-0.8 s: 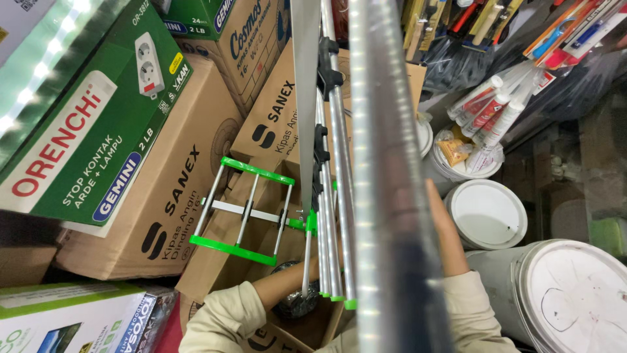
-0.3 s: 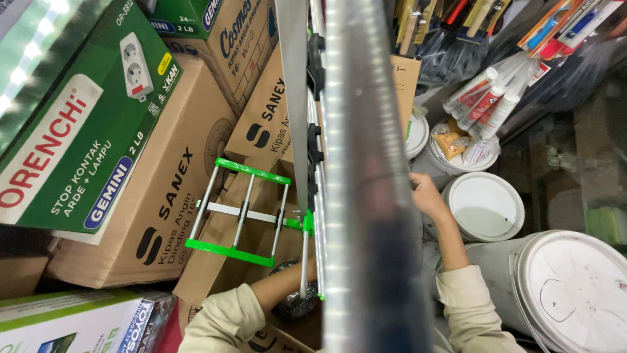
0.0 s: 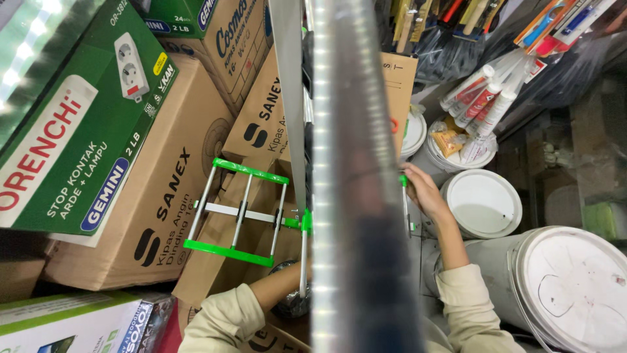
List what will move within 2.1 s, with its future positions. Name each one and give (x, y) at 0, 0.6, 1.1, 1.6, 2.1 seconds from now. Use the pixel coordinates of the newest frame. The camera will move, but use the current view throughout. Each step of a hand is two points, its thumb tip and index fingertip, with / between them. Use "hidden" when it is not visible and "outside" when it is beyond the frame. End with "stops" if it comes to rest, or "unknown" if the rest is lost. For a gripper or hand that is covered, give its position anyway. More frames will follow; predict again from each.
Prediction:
aluminum TV antenna with green plastic ends: (321, 204) (318, 205) (317, 204) (313, 205) (303, 205)
left hand: (368, 251)/(369, 229) (368, 248)/(370, 227) (371, 241)/(373, 222) (374, 227)/(374, 209) (376, 221)/(376, 204)
right hand: (409, 174)/(401, 170) (409, 180)/(399, 174) (411, 177)/(400, 169) (404, 191)/(401, 175) (416, 180)/(406, 176)

